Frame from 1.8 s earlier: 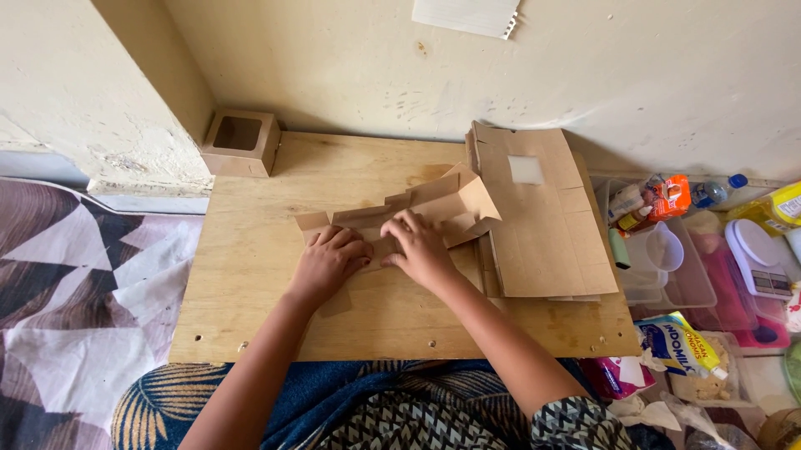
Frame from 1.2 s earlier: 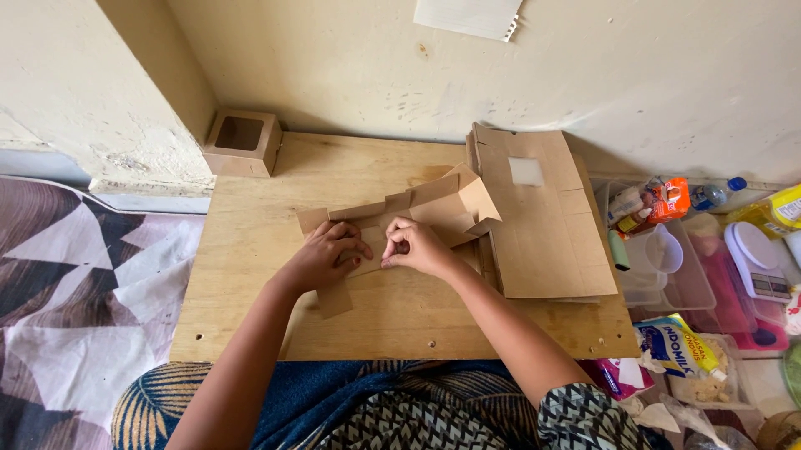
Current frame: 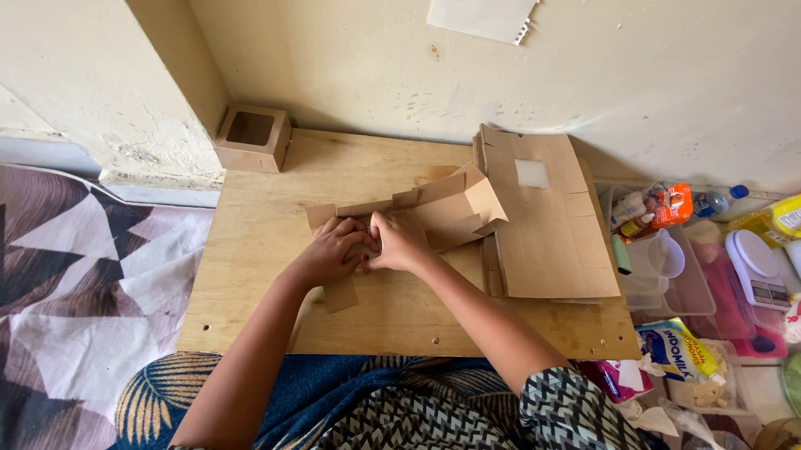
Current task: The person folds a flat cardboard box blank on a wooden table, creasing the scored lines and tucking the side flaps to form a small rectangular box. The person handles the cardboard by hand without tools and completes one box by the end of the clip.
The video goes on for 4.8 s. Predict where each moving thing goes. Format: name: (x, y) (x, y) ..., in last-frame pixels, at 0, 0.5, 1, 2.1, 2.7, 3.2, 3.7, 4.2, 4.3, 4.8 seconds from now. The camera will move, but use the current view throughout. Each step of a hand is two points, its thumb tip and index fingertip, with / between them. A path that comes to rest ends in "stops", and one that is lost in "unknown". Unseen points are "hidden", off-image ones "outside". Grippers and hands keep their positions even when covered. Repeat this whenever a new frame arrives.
brown cardboard box blank: (413, 217) (414, 217) (414, 213) (410, 215) (411, 219) (413, 216) (415, 223) (418, 212) (421, 211) (433, 221)
left hand: (364, 262)/(367, 245) (368, 262)/(368, 245) (367, 262)/(370, 247) (388, 261)/(384, 243) (380, 256)/(373, 266) (382, 256)/(381, 261) (348, 259)/(314, 215) (349, 247)/(340, 210) (343, 245)/(338, 207) (361, 245)/(357, 212)
right hand: (362, 272)/(376, 240) (372, 278)/(378, 234) (397, 270)/(388, 223) (393, 252)/(398, 259) (405, 245)/(414, 256) (412, 242)/(419, 255) (414, 241)/(419, 253) (424, 239)/(420, 238) (423, 244)/(417, 248) (436, 250)/(426, 248)

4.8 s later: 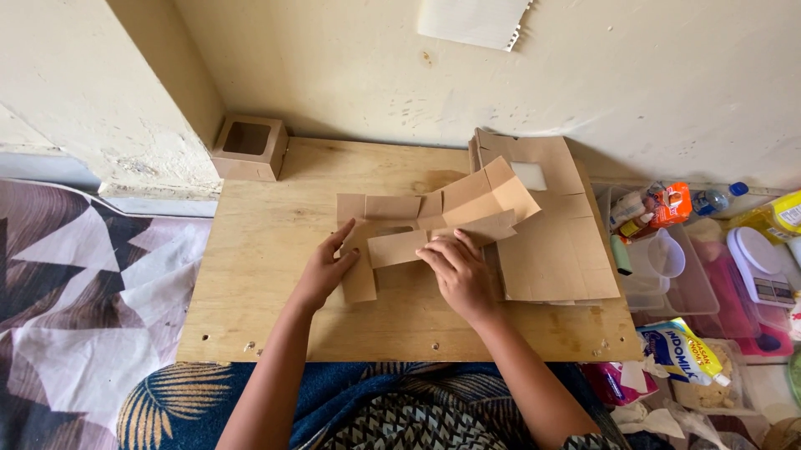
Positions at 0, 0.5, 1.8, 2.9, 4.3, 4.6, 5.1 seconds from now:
left hand: (355, 251)/(350, 218) (369, 254)/(358, 219) (358, 263)/(356, 238) (357, 261)/(353, 257) (365, 264)/(357, 247) (352, 251)/(355, 254) (365, 260)/(363, 262)
right hand: (429, 255)/(420, 253) (393, 286)/(380, 261) (369, 263)/(370, 241) (362, 274)/(372, 267) (379, 259)/(378, 254) (369, 264)/(369, 246) (382, 253)/(376, 256)

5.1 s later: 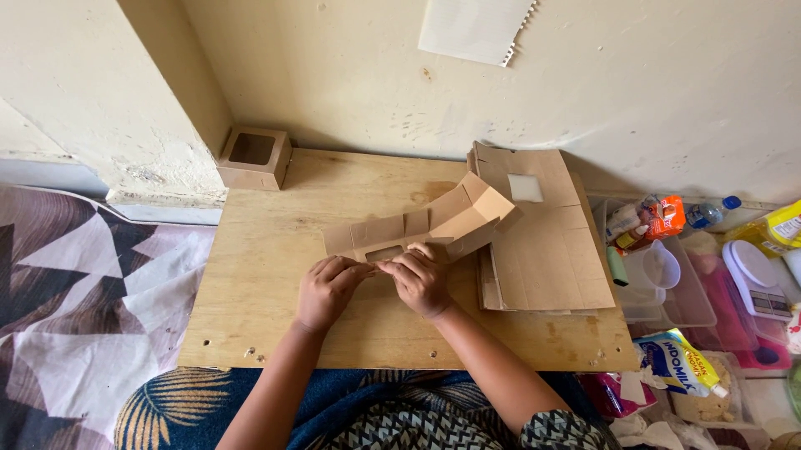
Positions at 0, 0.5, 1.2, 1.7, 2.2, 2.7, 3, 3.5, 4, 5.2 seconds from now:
brown cardboard box blank: (419, 234) (407, 231) (411, 236) (398, 244) (394, 243) (392, 244) (380, 245) (368, 241) (362, 240) (340, 243)
left hand: (370, 269)/(368, 271) (356, 261)/(356, 263) (358, 270)/(373, 278) (338, 254)/(347, 262) (370, 260)/(380, 270) (386, 264)/(384, 266) (358, 253)/(367, 258) (381, 260)/(392, 258) (382, 259)/(393, 261) (369, 257)/(376, 261)
right hand: (387, 263)/(381, 266) (398, 255)/(408, 264) (390, 263)/(389, 273) (394, 261)/(397, 253) (398, 258)/(392, 263) (401, 260)/(392, 265) (405, 260)/(407, 249) (401, 261)/(398, 257) (404, 262)/(403, 257) (421, 250)/(415, 244)

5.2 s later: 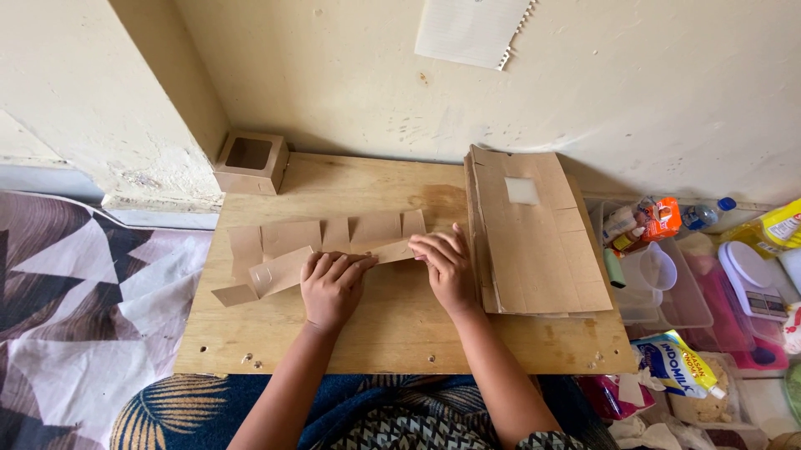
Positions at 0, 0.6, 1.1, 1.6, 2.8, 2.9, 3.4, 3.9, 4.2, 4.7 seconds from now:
brown cardboard box blank: (335, 245) (335, 247) (340, 249) (385, 221) (378, 245) (381, 248) (374, 244) (374, 240) (372, 239) (376, 230)
left hand: (365, 259)/(372, 263) (367, 258)/(374, 260) (381, 295)/(385, 296) (358, 253)/(375, 232) (388, 266)/(345, 218) (391, 272)/(367, 225) (388, 266)/(386, 249) stops
right hand: (417, 251)/(411, 245) (417, 254)/(411, 248) (440, 233)/(417, 225) (424, 246)/(432, 226) (402, 254)/(407, 262) (398, 250)/(403, 259) (396, 263)/(399, 272) (398, 257)/(396, 259) (400, 272)/(400, 271) (402, 276)/(403, 271)

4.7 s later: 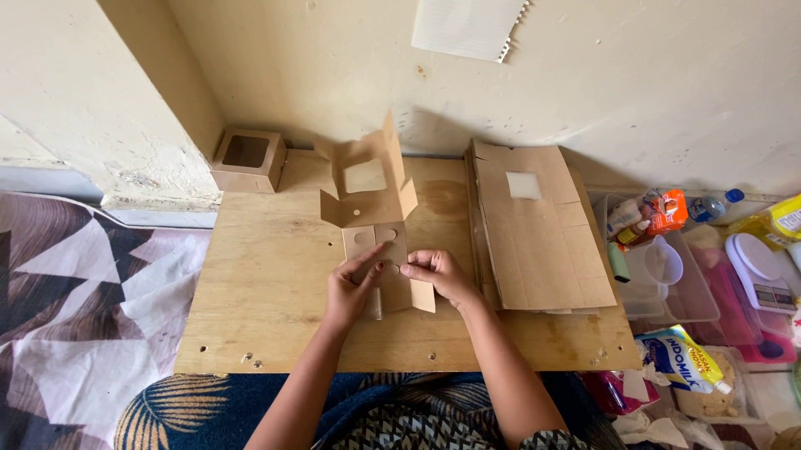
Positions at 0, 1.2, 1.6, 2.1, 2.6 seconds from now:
brown cardboard box blank: (374, 225) (358, 222) (363, 221) (373, 226) (379, 230)
left hand: (387, 264)/(388, 247) (378, 261)/(369, 238) (389, 270)/(373, 236) (392, 273)/(384, 244) (397, 276)/(388, 249)
right hand: (401, 272)/(403, 266) (388, 289)/(393, 276) (387, 289)/(391, 275) (401, 248)/(397, 247) (399, 234)/(400, 244)

